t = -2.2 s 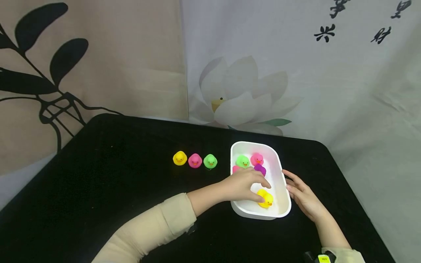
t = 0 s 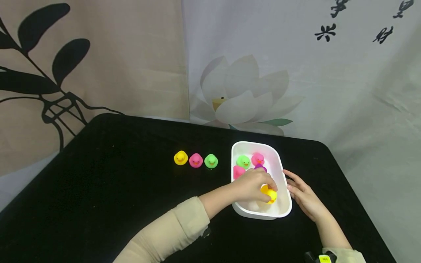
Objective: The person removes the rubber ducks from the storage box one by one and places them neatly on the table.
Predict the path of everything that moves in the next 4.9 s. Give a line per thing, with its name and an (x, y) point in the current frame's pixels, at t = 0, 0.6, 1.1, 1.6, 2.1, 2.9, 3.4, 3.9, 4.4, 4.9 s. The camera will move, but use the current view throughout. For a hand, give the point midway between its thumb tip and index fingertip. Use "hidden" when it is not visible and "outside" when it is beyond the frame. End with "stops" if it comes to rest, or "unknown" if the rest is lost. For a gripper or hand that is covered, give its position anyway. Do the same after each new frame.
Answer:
yellow rubber duck: (268, 194) (267, 190) (258, 182) (243, 169) (223, 155) (193, 141) (181, 140) (170, 142) (168, 147) (165, 152)
left hand: (270, 195) (267, 191) (257, 183) (241, 169) (220, 155) (189, 140) (176, 137) (165, 139) (162, 144) (161, 148)

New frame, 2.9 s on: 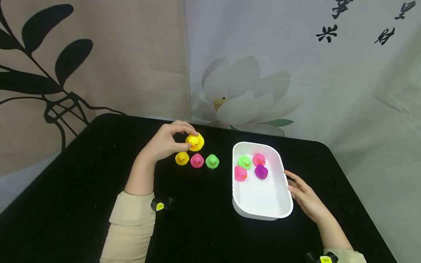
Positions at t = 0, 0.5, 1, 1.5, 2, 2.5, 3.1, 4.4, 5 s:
yellow rubber duck: (195, 142) (183, 140) (172, 142) (169, 147) (167, 152) (166, 155) stops
left hand: (190, 140) (177, 137) (166, 139) (164, 144) (162, 148) (162, 151) (162, 152) (176, 138) (192, 137)

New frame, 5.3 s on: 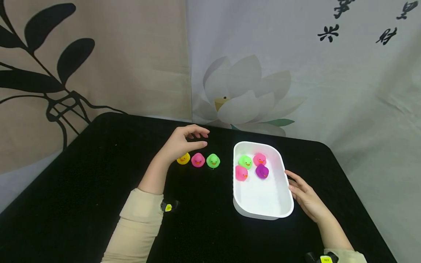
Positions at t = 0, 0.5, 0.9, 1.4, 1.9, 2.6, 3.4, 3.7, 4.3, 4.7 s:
left hand: (203, 138) (219, 144) (229, 153) (236, 163) (237, 168) (239, 171) (241, 171) stops

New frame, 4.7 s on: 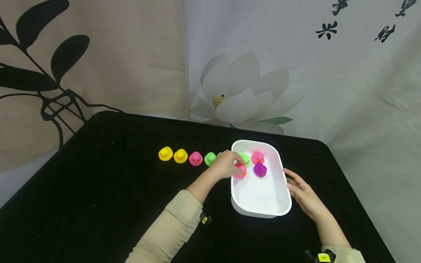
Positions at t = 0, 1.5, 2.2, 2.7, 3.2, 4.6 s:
pink rubber duck: (240, 172) (237, 156) (212, 155) (196, 149) (176, 144) (153, 146)
left hand: (240, 168) (239, 155) (212, 155) (193, 149) (173, 142) (148, 142)

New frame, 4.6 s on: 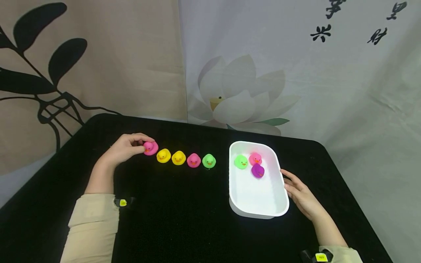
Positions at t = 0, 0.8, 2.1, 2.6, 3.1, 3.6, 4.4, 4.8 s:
left hand: (146, 144) (145, 148) (145, 150) (149, 144) (165, 139) (182, 140) (216, 157) (227, 157)

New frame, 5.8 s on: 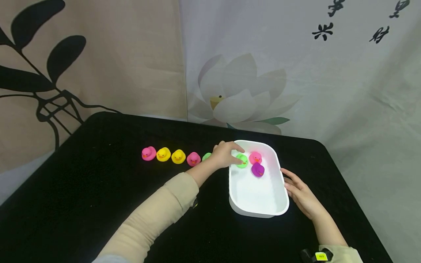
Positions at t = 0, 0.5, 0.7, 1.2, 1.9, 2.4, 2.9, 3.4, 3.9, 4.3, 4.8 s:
green rubber duck: (241, 161) (241, 160) (241, 161) (241, 161) (240, 160) (239, 154) (235, 152) (225, 150) (210, 149) (194, 144) (171, 136)
left hand: (240, 156) (241, 157) (241, 158) (240, 158) (240, 155) (240, 151) (235, 150) (225, 149) (209, 146) (192, 142) (168, 133)

